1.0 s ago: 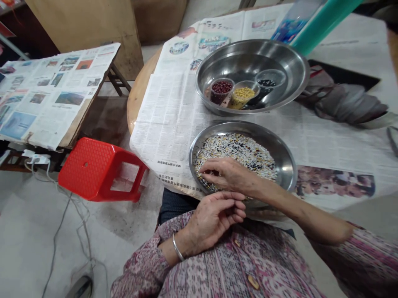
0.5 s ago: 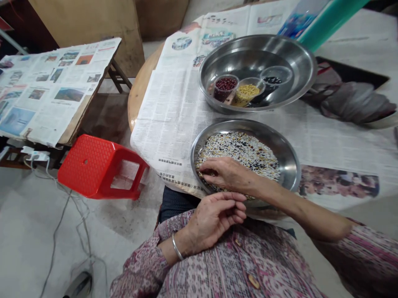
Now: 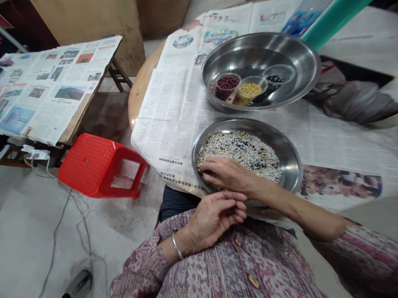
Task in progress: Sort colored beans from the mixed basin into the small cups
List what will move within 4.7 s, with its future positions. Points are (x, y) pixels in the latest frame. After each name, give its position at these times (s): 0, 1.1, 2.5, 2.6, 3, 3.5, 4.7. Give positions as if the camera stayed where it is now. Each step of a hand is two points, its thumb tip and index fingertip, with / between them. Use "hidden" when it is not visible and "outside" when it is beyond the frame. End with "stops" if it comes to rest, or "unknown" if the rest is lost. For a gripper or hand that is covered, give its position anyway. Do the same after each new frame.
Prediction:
left hand: (240, 203)/(245, 200) (247, 197)/(245, 194) (249, 207)/(250, 199) (253, 211)/(254, 204) (251, 218)/(251, 214) stops
right hand: (205, 173)/(203, 175) (241, 153)/(243, 153) (249, 128)/(243, 129) (240, 150)/(235, 150) (226, 180)/(221, 182) (222, 180)/(217, 181) unknown

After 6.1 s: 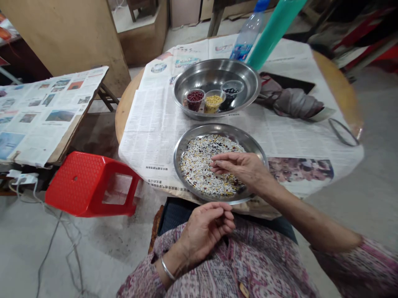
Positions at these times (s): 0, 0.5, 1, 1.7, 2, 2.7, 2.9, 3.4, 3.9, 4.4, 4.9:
pinch of yellow beans: (215, 163) (215, 163) (215, 163) (214, 160) (220, 131) (215, 96) hidden hidden hidden hidden hidden
left hand: (228, 211)/(230, 209) (228, 211)/(230, 209) (227, 211)/(229, 209) (225, 209)/(227, 208) (222, 208)/(225, 207) (217, 205)/(220, 204) (217, 206)/(221, 205) (221, 210)/(224, 208) stops
right hand: (212, 161)/(211, 159) (215, 161)/(215, 158) (215, 161)/(213, 158) (214, 158)/(213, 154) (220, 131)/(221, 125) (215, 93)/(215, 91) (216, 117)/(212, 111) (215, 143)/(207, 137) (204, 164)/(197, 161) (190, 174)/(187, 177) (192, 171)/(195, 175)

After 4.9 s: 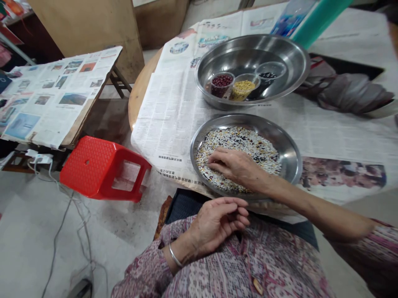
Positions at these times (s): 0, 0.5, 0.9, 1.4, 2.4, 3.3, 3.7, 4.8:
right hand: (209, 163)/(211, 168) (225, 159)/(218, 158) (231, 160)/(223, 158) (226, 164)/(221, 162) (214, 166)/(214, 166) (218, 165)/(220, 169) (224, 161)/(220, 164) (213, 163)/(209, 163)

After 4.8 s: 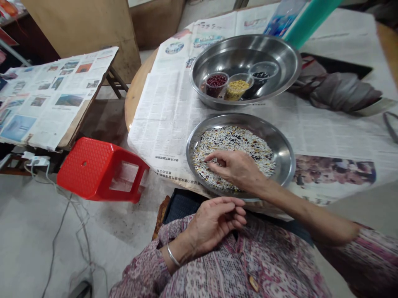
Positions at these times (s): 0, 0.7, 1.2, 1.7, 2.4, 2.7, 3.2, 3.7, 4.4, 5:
pinch of yellow beans: hidden hidden hidden hidden hidden hidden (225, 139) (237, 147) (231, 151) (256, 86)
left hand: (239, 206)/(244, 205) (237, 205)/(243, 205) (221, 179)/(230, 180) (227, 184)/(230, 182) (229, 183)/(232, 182) (228, 182)/(232, 183) (228, 179)/(230, 180) stops

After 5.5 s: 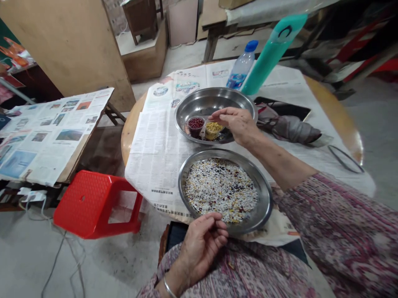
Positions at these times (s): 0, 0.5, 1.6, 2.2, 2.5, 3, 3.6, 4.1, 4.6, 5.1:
left hand: (215, 217)/(220, 217) (217, 219)/(220, 216) (219, 220)/(222, 217) (216, 221)/(219, 218) (216, 221)/(219, 218) (217, 221)/(219, 219) (210, 203)/(225, 205) (217, 204)/(219, 201) (224, 225)/(221, 212) (224, 218)/(224, 211)
right hand: (217, 117)/(213, 116) (227, 144)/(222, 143) (219, 180)/(215, 182) (210, 183)/(204, 185) (228, 166)/(218, 163) (218, 170)/(212, 168) (218, 169)/(216, 172) (226, 179)/(221, 179) (223, 181)/(218, 184) (230, 183)/(222, 182)

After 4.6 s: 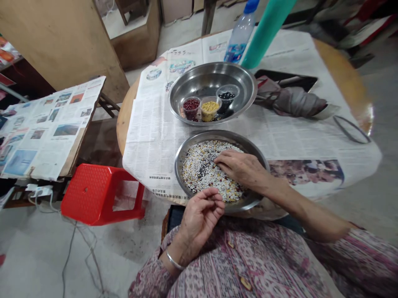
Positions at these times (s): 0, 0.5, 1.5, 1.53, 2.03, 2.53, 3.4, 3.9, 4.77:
left hand: (219, 204)/(216, 192) (218, 198)/(219, 191) (211, 190)/(215, 187) (212, 190)/(215, 187) (212, 190)/(216, 185) (206, 185)/(214, 184) (208, 190)/(214, 191) (209, 188)/(215, 190) (209, 194)/(216, 196)

